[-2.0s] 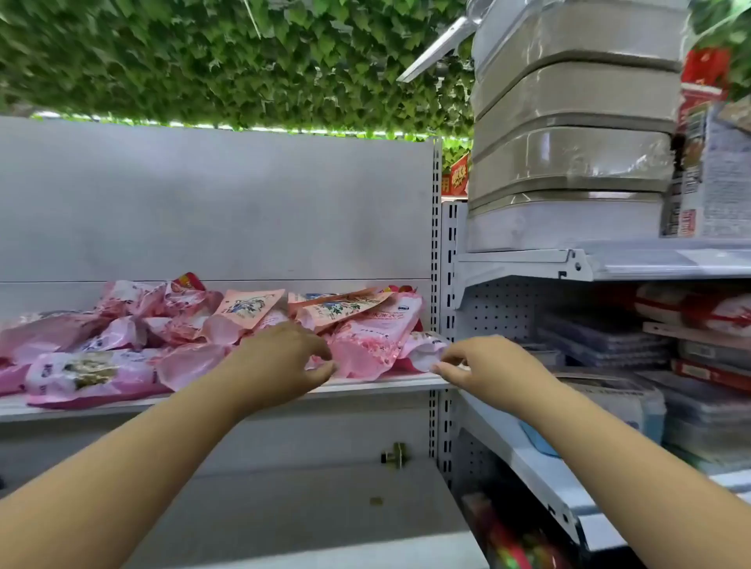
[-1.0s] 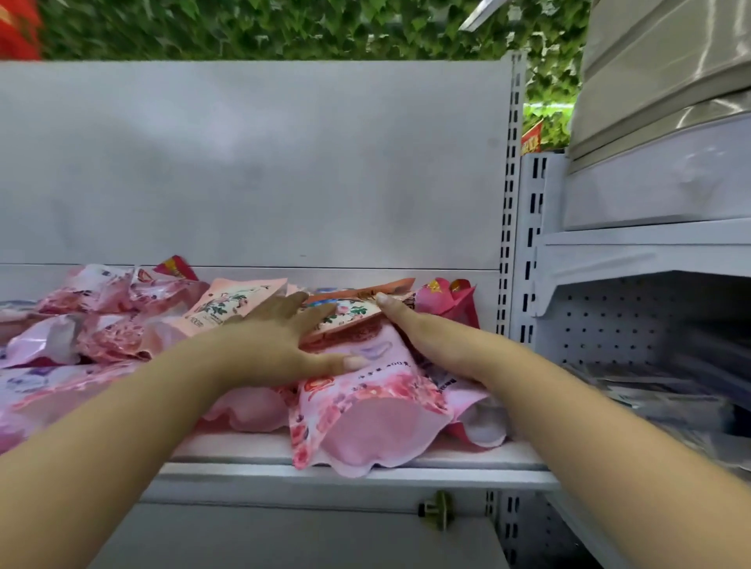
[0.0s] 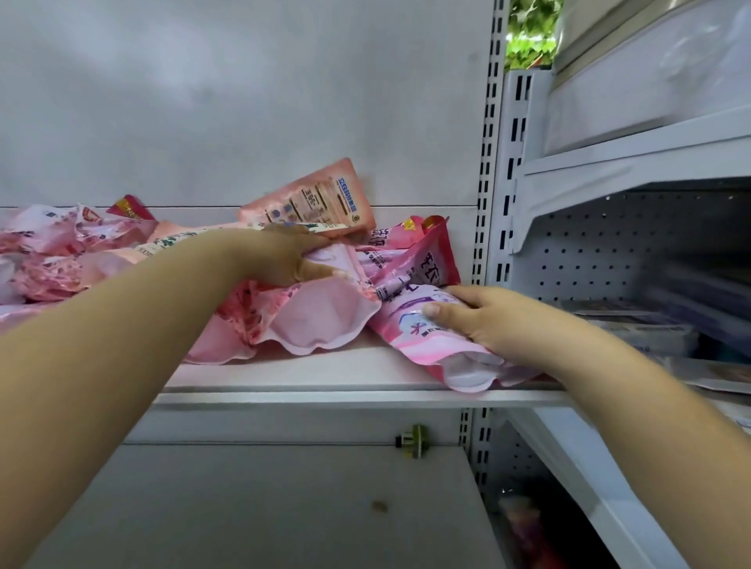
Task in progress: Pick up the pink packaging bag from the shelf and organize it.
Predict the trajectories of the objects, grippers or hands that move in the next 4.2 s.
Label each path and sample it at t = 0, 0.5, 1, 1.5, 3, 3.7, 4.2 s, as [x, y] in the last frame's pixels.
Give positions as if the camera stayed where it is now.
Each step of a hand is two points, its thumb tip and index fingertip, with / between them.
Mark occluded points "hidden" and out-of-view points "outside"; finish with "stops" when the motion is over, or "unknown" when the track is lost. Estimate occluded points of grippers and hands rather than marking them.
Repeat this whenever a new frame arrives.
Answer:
pink detergent pouch with magenta top: [440, 334] [477, 336] [525, 258] [486, 226] [531, 224] [507, 231] [456, 218]
pink detergent pouch with magenta top: [413, 255] [413, 255] [413, 255] hidden [417, 269] [400, 220] [375, 211]
pink detergent pouch with magenta top: hidden hidden hidden hidden hidden [365, 235] [347, 220]
pale pink floral detergent pouch: [311, 305] [325, 321] [352, 315] stops
small peach pouch with floral print: [258, 232] [316, 233] [252, 212] stops
left hand: [360, 276]/[333, 247] [428, 287]/[408, 267] [467, 177]/[456, 263] [492, 162]/[474, 179] [451, 250]/[446, 223] [391, 180]/[383, 166] [347, 159]/[331, 149]
right hand: [412, 303]/[429, 304] [439, 314]/[461, 323] [530, 227]/[523, 217] [487, 189]/[476, 195] [512, 233]/[541, 235] [493, 235]/[511, 236] [454, 214]/[463, 215]

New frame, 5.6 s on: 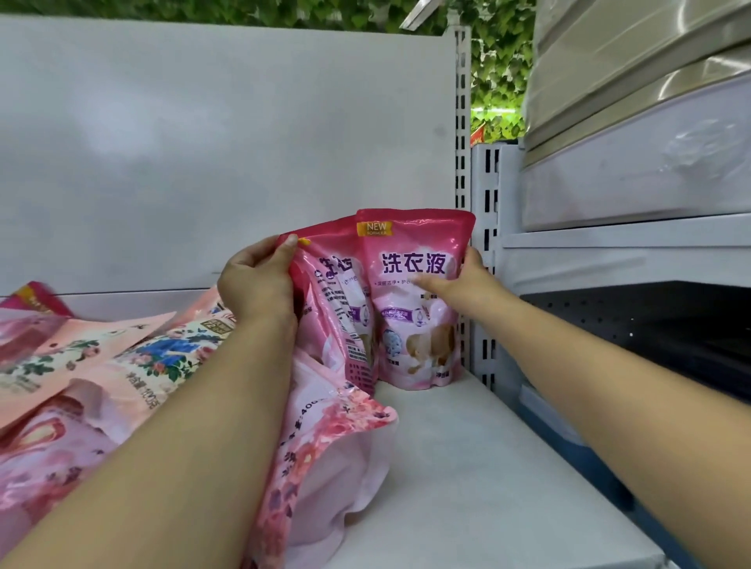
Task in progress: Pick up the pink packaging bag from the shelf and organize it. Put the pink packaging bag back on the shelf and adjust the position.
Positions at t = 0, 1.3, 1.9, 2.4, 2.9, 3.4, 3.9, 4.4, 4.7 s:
pink detergent pouch with magenta top: [415, 299] [458, 229] stops
pink detergent pouch with magenta top: [344, 293] [331, 271] [350, 257] [392, 279] [399, 284] [401, 278] [401, 278] [407, 300] [444, 355]
pink detergent pouch with magenta top: [323, 328] [322, 330] [342, 323] [346, 315] [340, 304] [244, 79] [254, 318] [225, 356] [225, 356]
left hand: [298, 238]/[285, 234] [293, 235]/[284, 235] [319, 224]/[313, 225] [341, 227]/[347, 236] [330, 217]/[335, 218] outside [307, 274]/[304, 285] [416, 238]/[373, 255] [436, 215]/[394, 265]
right hand: [412, 270]/[450, 246] [314, 277]/[342, 263] [349, 278]/[353, 275] [389, 245]/[389, 252] [398, 242]/[399, 250] [418, 219]/[415, 228] [414, 205]/[411, 222] [407, 227]/[404, 243] [452, 245]/[431, 276]

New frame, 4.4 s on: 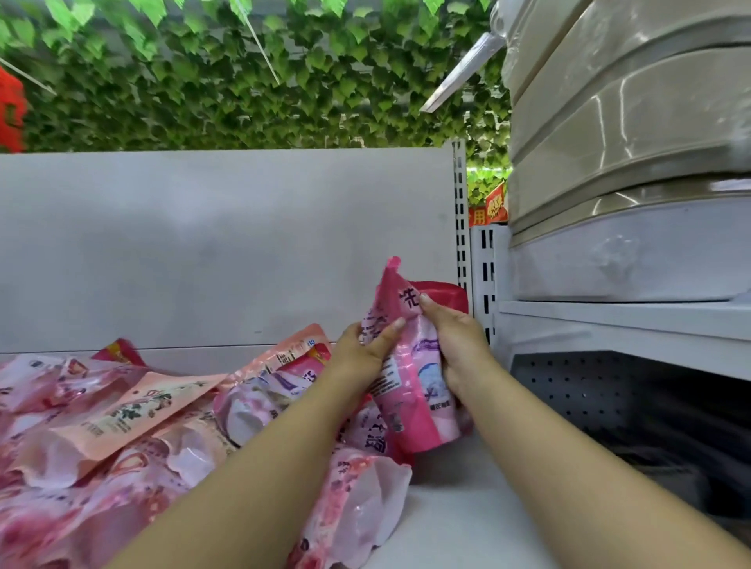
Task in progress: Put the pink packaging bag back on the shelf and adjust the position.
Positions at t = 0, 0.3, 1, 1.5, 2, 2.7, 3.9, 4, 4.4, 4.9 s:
pink detergent pouch with magenta top: [411, 358] [441, 408] [460, 402] [467, 401] [514, 391] [511, 387] [428, 371] [433, 370] [426, 374] [420, 368]
pink detergent pouch with magenta top: [370, 432] [370, 432] [370, 432] [370, 432] [391, 433] [363, 385] [321, 361] stops
left hand: [414, 310]/[385, 319] [427, 294]/[402, 328] [430, 285]/[425, 311] [467, 351]/[445, 357] [440, 406]/[410, 403] [361, 352]/[367, 354] [288, 322]/[276, 315] [286, 324]/[276, 314] [287, 324]/[277, 317] [283, 323]/[272, 312]
right hand: [411, 298]/[408, 311] [445, 314]/[429, 339] [477, 298]/[483, 319] [504, 323]/[492, 336] [495, 380]/[514, 345] [493, 379]/[514, 355] [428, 343]/[441, 335] [422, 345]/[437, 336] [419, 388]/[425, 366] [411, 370]/[431, 338]

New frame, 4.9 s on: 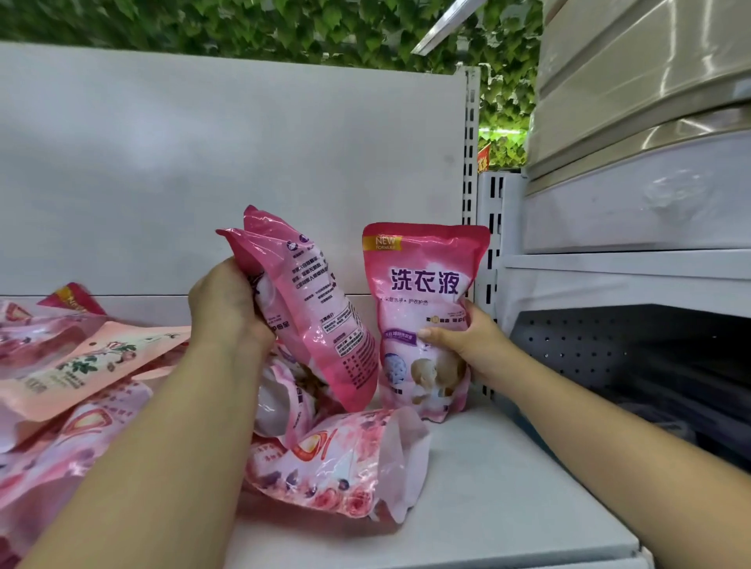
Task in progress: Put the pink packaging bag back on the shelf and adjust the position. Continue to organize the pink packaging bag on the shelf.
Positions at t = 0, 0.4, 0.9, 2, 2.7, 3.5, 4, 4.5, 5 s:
pink detergent pouch with magenta top: [424, 323] [424, 322] [425, 323] [472, 275] stops
pink detergent pouch with magenta top: [311, 311] [312, 310] [314, 305] [377, 285] [427, 293] [451, 299] [451, 297] [514, 345] [457, 336]
pale pink floral detergent pouch: [340, 463] [340, 463] [340, 463] [340, 463] [340, 463] [340, 463] [340, 463] [365, 472] [360, 517]
left hand: [271, 268]/[258, 254] [272, 269]/[260, 254] [284, 252]/[273, 243] [316, 199]/[355, 228] [441, 306]/[412, 266] [389, 232]/[398, 246] [376, 232]/[386, 239] [404, 446]/[401, 388] [389, 494]/[410, 442]
right hand: [412, 324]/[433, 292] [464, 250]/[456, 282] [454, 281]/[444, 291] [399, 262]/[376, 277] [475, 179]/[473, 201] [495, 150]/[500, 157] [455, 264]/[465, 239] [522, 299]/[532, 290] [451, 325]/[459, 306]

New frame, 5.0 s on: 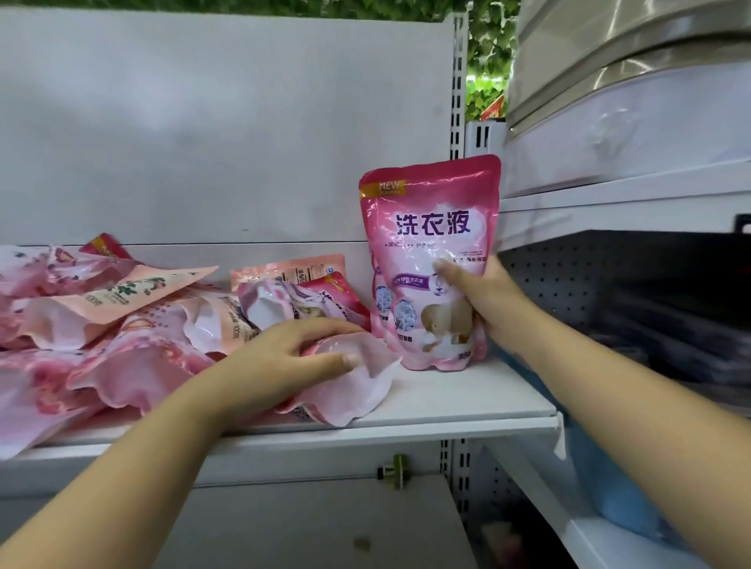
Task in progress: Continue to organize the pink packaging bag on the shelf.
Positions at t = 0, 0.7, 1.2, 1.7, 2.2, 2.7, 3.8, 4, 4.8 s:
pink detergent pouch with magenta top: [303, 303] [303, 303] [303, 303] [303, 303] [303, 303] [303, 303] [303, 303] [303, 303] [290, 324]
pale pink floral detergent pouch: [340, 378] [352, 378] [309, 266] [401, 430] [398, 507] [417, 545] [442, 263] [444, 265] [456, 262]
left hand: [358, 357]/[382, 335] [375, 344]/[382, 331] [224, 149]/[277, 165] [441, 462]/[444, 355] [309, 487]/outside [365, 530]/[397, 498] [453, 339]/[422, 291] [456, 336]/[418, 296] [155, 327]/[176, 279]
right hand: [423, 253]/[439, 244] [415, 284]/[451, 243] [443, 248]/[431, 258] [369, 257]/[341, 336] [393, 400]/[384, 401] [474, 545]/[423, 490] [474, 305]/[449, 303] [470, 309]/[456, 311] [228, 302]/[291, 284]

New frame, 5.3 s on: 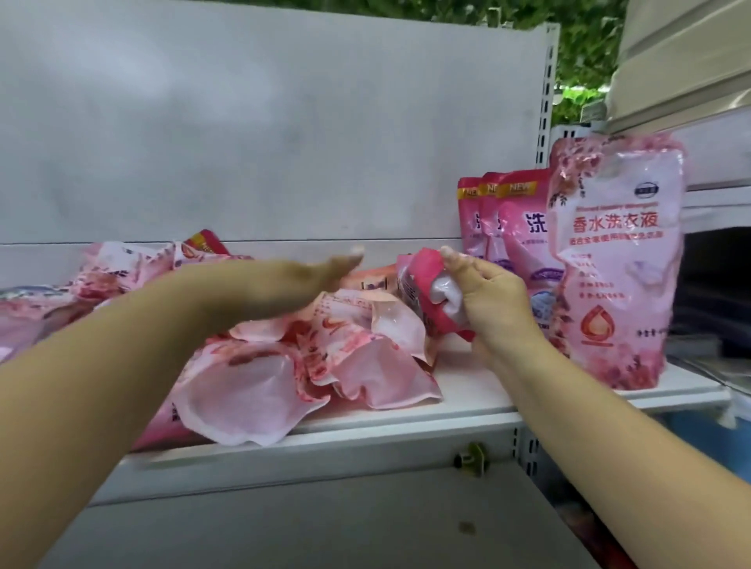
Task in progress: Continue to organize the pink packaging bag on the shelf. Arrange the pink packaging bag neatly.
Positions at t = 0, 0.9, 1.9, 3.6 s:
pink detergent pouch with magenta top: [434, 291] [315, 219] [311, 234] [311, 237]
small peach pouch with floral print: [370, 279] [409, 290] [402, 269] [408, 266]
left hand: [366, 250]/[369, 272] [333, 215]/[297, 176] [330, 223]/[299, 196] [329, 226]/[296, 202]
right hand: [433, 245]/[426, 267] [416, 258]/[433, 284] [398, 235]/[398, 235] [410, 270]/[434, 279]

